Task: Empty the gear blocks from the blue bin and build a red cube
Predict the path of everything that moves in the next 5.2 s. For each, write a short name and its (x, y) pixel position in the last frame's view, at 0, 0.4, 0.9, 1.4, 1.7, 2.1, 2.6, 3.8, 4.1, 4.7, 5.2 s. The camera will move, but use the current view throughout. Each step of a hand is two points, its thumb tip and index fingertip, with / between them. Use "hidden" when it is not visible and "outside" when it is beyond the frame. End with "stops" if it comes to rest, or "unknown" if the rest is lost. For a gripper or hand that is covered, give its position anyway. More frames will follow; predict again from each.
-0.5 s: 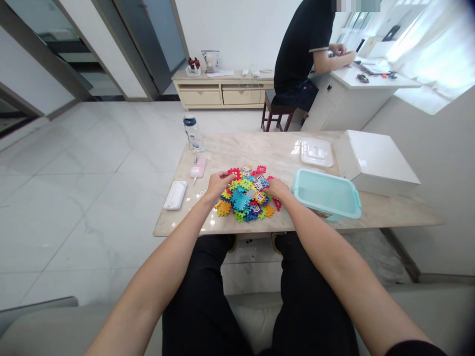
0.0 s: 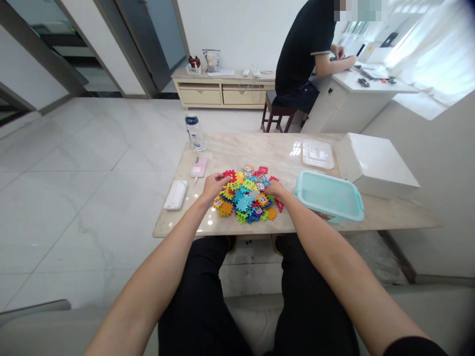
red gear block assembly: (229, 176) (231, 177) (232, 178) (244, 178) (264, 178) (273, 183) stops
left hand: (233, 178)/(229, 179) (236, 179)/(231, 181) (238, 181)/(232, 182) (249, 181)/(242, 181) (267, 183)/(259, 184) (279, 190)/(271, 189) (279, 186)/(271, 188) (276, 180)/(278, 181) stops

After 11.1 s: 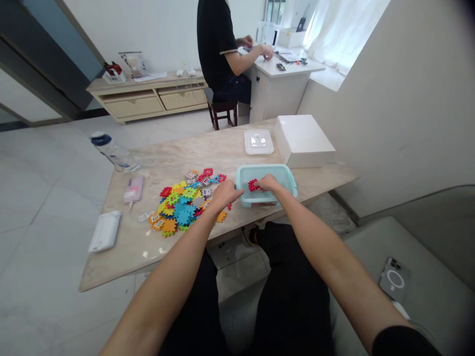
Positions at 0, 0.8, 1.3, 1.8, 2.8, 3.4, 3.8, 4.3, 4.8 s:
right hand: (254, 186)/(256, 187) (248, 188)/(250, 187) (248, 189)/(250, 189) (248, 187)/(253, 187) (252, 196)/(255, 187) (249, 194)/(252, 185) (251, 193)/(254, 185) (256, 195)/(257, 192) (256, 194)/(257, 189)

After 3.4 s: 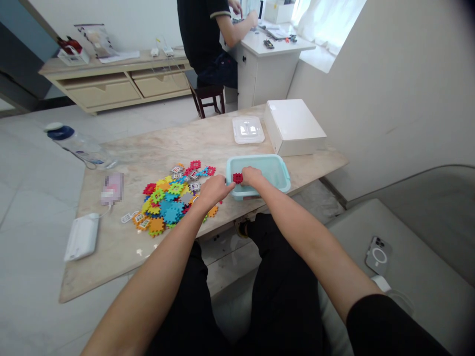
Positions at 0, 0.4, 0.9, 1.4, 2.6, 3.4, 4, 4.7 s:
left hand: (234, 184)/(225, 189) (233, 184)/(225, 189) (234, 184)/(225, 188) (234, 184)/(225, 188) (234, 184)/(226, 188) (235, 184)/(225, 189) (239, 183)/(228, 191) (149, 180)/(157, 184)
right hand: (240, 186)/(243, 177) (243, 185)/(245, 176) (248, 187)/(249, 184) (248, 185)/(249, 181) (241, 180)/(247, 175) (241, 183)/(247, 177) (246, 167)/(249, 176) (207, 172)/(205, 170)

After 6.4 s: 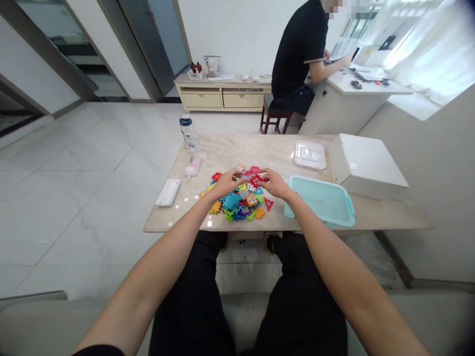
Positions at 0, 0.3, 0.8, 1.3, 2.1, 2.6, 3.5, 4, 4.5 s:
red gear block assembly: (241, 176) (247, 175) (222, 176) (216, 175) (218, 176) (245, 183) (247, 179) stops
left hand: (248, 179)/(245, 177) (251, 178)/(245, 183) (224, 176)/(221, 180) (217, 179)/(215, 184) (223, 179)/(219, 184) (247, 180)/(242, 185) (247, 179)/(244, 181) (251, 181)/(248, 185) (249, 177)/(246, 179)
right hand: (257, 183)/(257, 173) (255, 179)/(253, 171) (254, 179)/(255, 177) (251, 177)/(252, 175) (255, 170)/(250, 167) (250, 184)/(248, 175) (251, 177)/(252, 176) (251, 180)/(253, 181) (250, 179)/(251, 180)

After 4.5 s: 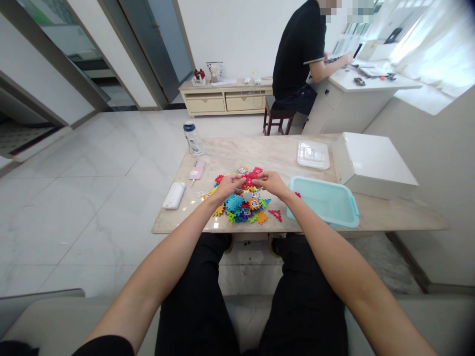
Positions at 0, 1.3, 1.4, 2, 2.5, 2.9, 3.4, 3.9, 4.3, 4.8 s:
left hand: (250, 179)/(247, 181) (252, 184)/(249, 184) (253, 181)/(250, 183) (252, 179)/(248, 178) (244, 170)/(249, 175) (245, 171)/(248, 178) (247, 173)/(249, 179) (249, 174)/(249, 182) stops
right hand: (252, 181)/(253, 182) (255, 178)/(254, 178) (254, 176)/(254, 177) (246, 187)/(246, 171) (244, 181)/(246, 167) (243, 182)/(243, 165) (245, 184)/(243, 166) (247, 185)/(245, 168) (247, 186)/(245, 170) (246, 186)/(245, 177)

